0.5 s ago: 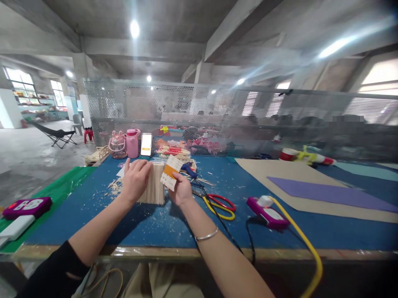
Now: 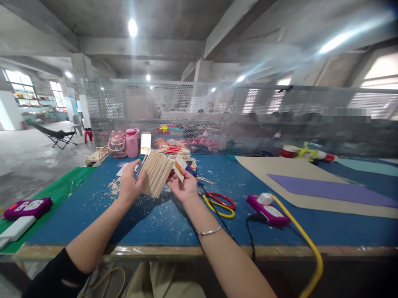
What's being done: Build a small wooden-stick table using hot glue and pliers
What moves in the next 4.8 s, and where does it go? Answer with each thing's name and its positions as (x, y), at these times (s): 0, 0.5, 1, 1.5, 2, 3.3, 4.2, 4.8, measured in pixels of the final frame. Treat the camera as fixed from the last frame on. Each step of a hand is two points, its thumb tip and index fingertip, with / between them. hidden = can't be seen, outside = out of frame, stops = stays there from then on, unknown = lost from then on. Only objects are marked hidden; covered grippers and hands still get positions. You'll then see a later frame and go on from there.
small wooden-stick table: (155, 173) (137, 166) (147, 206) (154, 197) (155, 199) stops
sandpaper strip with white back: (180, 168) (185, 166) (158, 161) (155, 170) stops
red and yellow handled scissors: (217, 204) (217, 204) (217, 204) (217, 204) (210, 204) (226, 209) stops
left hand: (143, 171)/(141, 162) (128, 159)/(132, 166) (151, 187)/(144, 194) (152, 178)/(151, 177) (153, 216)/(161, 189) (143, 183)/(142, 188) stops
right hand: (179, 169)/(175, 165) (182, 166)/(181, 163) (163, 167)/(159, 164) (166, 170)/(163, 167) (206, 202)/(207, 199) unknown

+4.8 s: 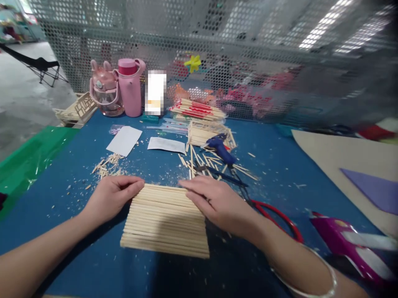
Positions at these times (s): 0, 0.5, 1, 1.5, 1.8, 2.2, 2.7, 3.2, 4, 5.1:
thin wooden stick: (164, 186) (171, 191) (170, 189) (169, 187) (171, 188) (172, 187) (127, 210) (149, 225) (148, 213) (218, 139)
blue-handled cutting pliers: hidden hidden hidden hidden hidden hidden hidden hidden (236, 163) (265, 82)
left hand: (144, 184)/(145, 184) (143, 187)/(144, 184) (145, 187)/(141, 184) (135, 174)/(143, 180) (146, 187)/(144, 186) (148, 187)/(149, 168) (184, 213)/(184, 214) (177, 232)/(182, 226) (180, 221)/(177, 216) (214, 138)/(207, 150)
right hand: (190, 192)/(176, 187) (210, 197)/(201, 198) (206, 195)/(199, 196) (205, 194)/(200, 198) (205, 194)/(199, 198) (213, 195)/(205, 195) (226, 213)/(221, 211) (214, 207)/(219, 212) (284, 179)/(281, 172) (315, 137)/(298, 165)

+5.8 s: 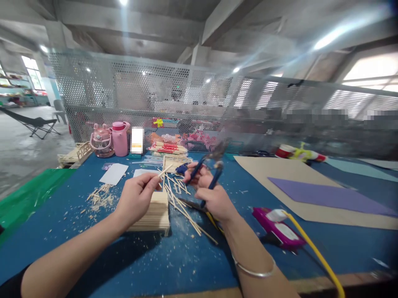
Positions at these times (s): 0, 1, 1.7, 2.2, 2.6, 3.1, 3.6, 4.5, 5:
thin wooden stick: (162, 173) (156, 177) (161, 180) (158, 173) (123, 190) (155, 190) (154, 185) (149, 194) (149, 194)
blue-handled cutting pliers: (211, 163) (170, 182) (173, 180) (183, 194) hidden hidden hidden hidden hidden
left hand: (160, 178)/(163, 187) (158, 179)/(157, 192) (161, 177)/(162, 188) (156, 176)/(161, 175) (152, 191)/(165, 182) (148, 180)/(153, 175) (133, 189)/(135, 200) (131, 193)/(129, 197) (132, 193)/(129, 196)
right hand: (194, 196)/(184, 170) (177, 198)/(174, 176) (176, 197)/(166, 181) (187, 202)/(190, 195) (175, 197)/(177, 182) (168, 192)/(165, 196) (172, 188)/(173, 191) (169, 193)/(166, 198) (171, 194)/(170, 198)

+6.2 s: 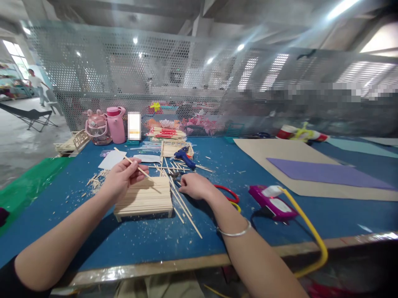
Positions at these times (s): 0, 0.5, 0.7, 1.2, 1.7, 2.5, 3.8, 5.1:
thin wooden stick: (137, 167) (127, 154) (135, 148) (167, 161) (171, 167) (166, 156) (166, 161) (137, 153)
blue-handled cutting pliers: (176, 178) (180, 158) (175, 137) (165, 142) hidden (176, 154) (175, 154) (176, 179)
left hand: (141, 161)/(140, 162) (135, 157)/(138, 161) (141, 155)/(146, 161) (165, 167)/(175, 155) (166, 172)/(172, 155) (155, 165)/(166, 158) (157, 168)/(167, 163) (135, 158)/(139, 158)
right hand: (183, 189)/(185, 192) (189, 169)/(190, 172) (189, 152)/(193, 160) (170, 175)/(169, 162) (178, 184)/(168, 150) (184, 181)/(171, 153) (183, 180)/(172, 152) (177, 184)/(179, 178)

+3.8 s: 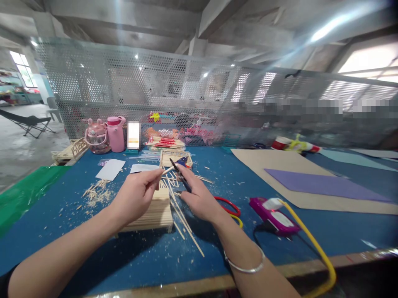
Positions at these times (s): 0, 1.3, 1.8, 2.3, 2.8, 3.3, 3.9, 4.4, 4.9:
thin wooden stick: (165, 172) (136, 163) (124, 175) (126, 176) (153, 189) (144, 185) (146, 188) stops
blue-handled cutting pliers: (178, 171) (175, 191) (179, 209) stops
red and yellow handled scissors: (228, 210) (228, 210) (202, 200) (227, 206) stops
left hand: (157, 180)/(167, 175) (134, 169)/(138, 168) (120, 180)/(125, 180) (121, 183)/(129, 176) (144, 183)/(152, 177) (118, 178)/(122, 183) (128, 188)/(127, 191) stops
right hand: (183, 192)/(171, 163) (176, 196)/(178, 189) (200, 210)/(197, 199) (167, 256)/(165, 254) (164, 190)/(157, 183) (166, 184)/(163, 187) (166, 182)/(162, 185) (164, 187)/(163, 189) (165, 186)/(165, 190)

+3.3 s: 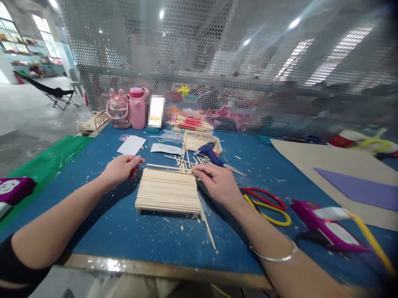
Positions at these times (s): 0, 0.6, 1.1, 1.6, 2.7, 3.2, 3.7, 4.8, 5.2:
small wooden-stick table: (169, 192) (169, 192) (169, 192) (169, 192) (169, 192) (162, 158) (162, 166) stops
sandpaper strip with white back: (166, 149) (166, 149) (166, 149) (166, 149) (189, 183) (181, 167) (175, 197) stops
thin wooden stick: (169, 167) (170, 171) (169, 171) (169, 171) (224, 132) (224, 135) (214, 179) (192, 168) (198, 167)
left hand: (141, 157)/(144, 162) (151, 169)/(149, 171) (151, 167)/(149, 171) (150, 168)/(148, 171) (170, 192)/(172, 168) (174, 179)/(174, 164) (170, 206)/(164, 207) stops
right hand: (195, 170)/(190, 172) (195, 168)/(188, 170) (191, 173)/(189, 175) (192, 172)/(190, 176) (227, 152)/(224, 162) (222, 155)/(220, 161) (185, 189)/(185, 193) (178, 188)/(184, 198) (179, 185)/(184, 194)

